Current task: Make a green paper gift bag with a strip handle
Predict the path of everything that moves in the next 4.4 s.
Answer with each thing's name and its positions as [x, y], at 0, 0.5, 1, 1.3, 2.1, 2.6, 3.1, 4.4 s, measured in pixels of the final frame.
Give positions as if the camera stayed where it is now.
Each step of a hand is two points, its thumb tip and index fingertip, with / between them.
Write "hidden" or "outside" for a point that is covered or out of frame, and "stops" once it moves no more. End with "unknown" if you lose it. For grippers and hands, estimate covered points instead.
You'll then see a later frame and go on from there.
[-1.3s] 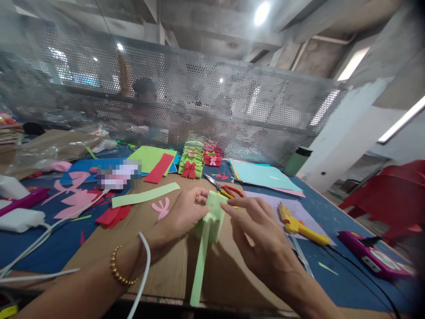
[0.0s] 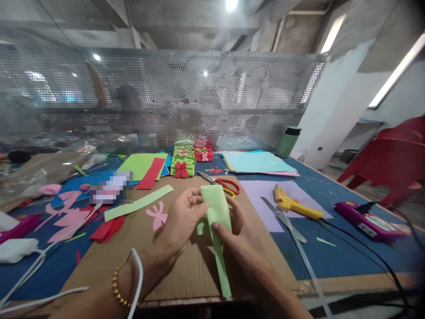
light green paper bag with strip: [216, 209] [213, 210] [212, 206] [213, 206] [213, 208] [213, 208] [216, 206] [232, 237]
left hand: [214, 203]/[209, 193] [212, 204]/[208, 194] [209, 198]/[205, 189] [213, 202]/[207, 192] [210, 202]/[206, 191] [211, 202]/[208, 193] [213, 206]/[213, 201] [233, 240]/[242, 252]
right hand: [212, 220]/[220, 196] [210, 223]/[215, 199] [209, 226]/[211, 205] [210, 226]/[213, 205] [209, 227]/[212, 206] [208, 228]/[211, 208] [210, 227]/[213, 206] [241, 217]/[242, 222]

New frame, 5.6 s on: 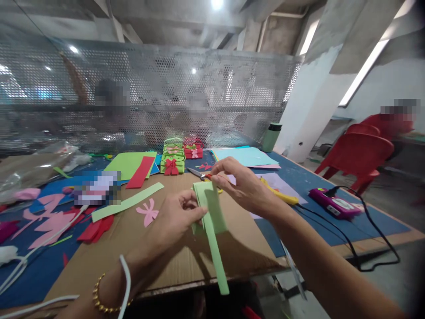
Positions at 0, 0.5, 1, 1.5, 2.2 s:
light green paper bag with strip: [210, 208] [201, 199] [203, 206] [209, 208] [216, 224]
left hand: [209, 208]/[207, 205] [208, 200]/[205, 192] [213, 204]/[204, 200] [196, 195]/[198, 190] [217, 213]/[224, 217]
right hand: [215, 179]/[214, 182] [218, 221]/[203, 213] [218, 226]/[205, 217] [228, 216]/[214, 208] [227, 219]/[216, 214]

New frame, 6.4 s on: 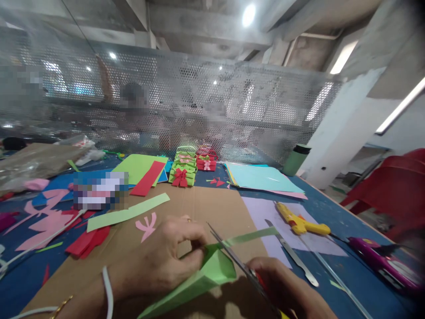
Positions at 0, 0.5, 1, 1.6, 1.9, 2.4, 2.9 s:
light green paper bag with strip: [207, 276] [201, 266] [219, 248] [217, 281] [217, 291] [217, 290] [220, 300]
left hand: [202, 249]/[212, 263] [204, 241]/[209, 254] [201, 245]/[225, 242] [211, 249]/[225, 258] [212, 258]/[221, 271] [216, 259]/[221, 273] [217, 267]/[217, 285]

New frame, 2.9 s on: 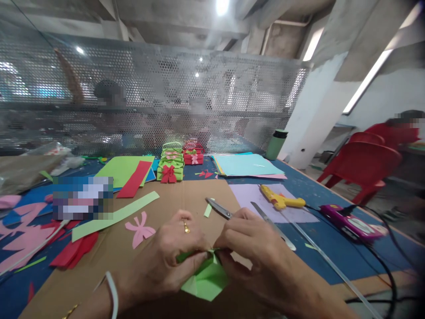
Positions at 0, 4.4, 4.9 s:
light green paper bag with strip: [207, 276] [199, 251] [198, 253]
left hand: [203, 248]/[203, 264] [198, 230]/[205, 239] [199, 229]/[204, 240]

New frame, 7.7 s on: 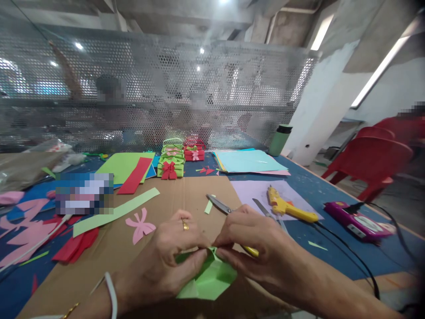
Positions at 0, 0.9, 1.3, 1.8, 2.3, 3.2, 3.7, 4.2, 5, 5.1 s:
light green paper bag with strip: [209, 276] [212, 295] [210, 294] [207, 286] [206, 290] [207, 280] [205, 276] [211, 278] [212, 245] [211, 245]
left hand: [205, 245]/[211, 261] [203, 259]/[198, 278] [202, 260]/[194, 279] [204, 255]/[201, 275] [201, 258]/[194, 277] [204, 250]/[206, 265] [203, 242]/[205, 261] [202, 254]/[225, 251] [208, 257]/[233, 273] [222, 283]/[237, 282]
right hand: [218, 246]/[215, 255] [229, 264]/[233, 280] [226, 266]/[226, 279] [230, 258]/[225, 268] [221, 257]/[223, 276] [228, 258]/[223, 275] [227, 254]/[221, 267] [246, 240]/[236, 247] [227, 223]/[213, 236] [226, 221]/[207, 225]

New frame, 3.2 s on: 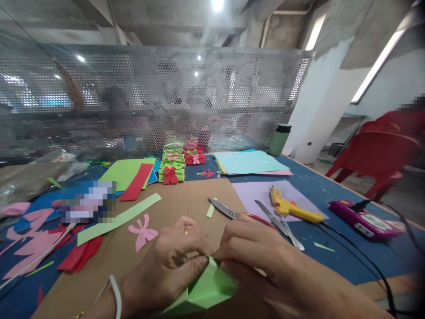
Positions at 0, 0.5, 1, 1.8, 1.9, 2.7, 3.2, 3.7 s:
light green paper bag with strip: [208, 286] [206, 282] [212, 284] [212, 250] [212, 250] [218, 215] [164, 190] [188, 228]
left hand: [205, 255]/[207, 271] [204, 248]/[206, 267] [202, 260]/[226, 256] [209, 263]/[234, 279] [223, 289]/[238, 287] [214, 241]/[203, 203] [162, 200]/[162, 194] [182, 230]/[184, 213]
right hand: [229, 263]/[224, 281] [228, 259]/[222, 273] [246, 244]/[236, 251] [226, 227]/[214, 241] [226, 226]/[208, 230] [225, 215]/[222, 193] [265, 211]/[261, 195] [249, 228]/[246, 225]

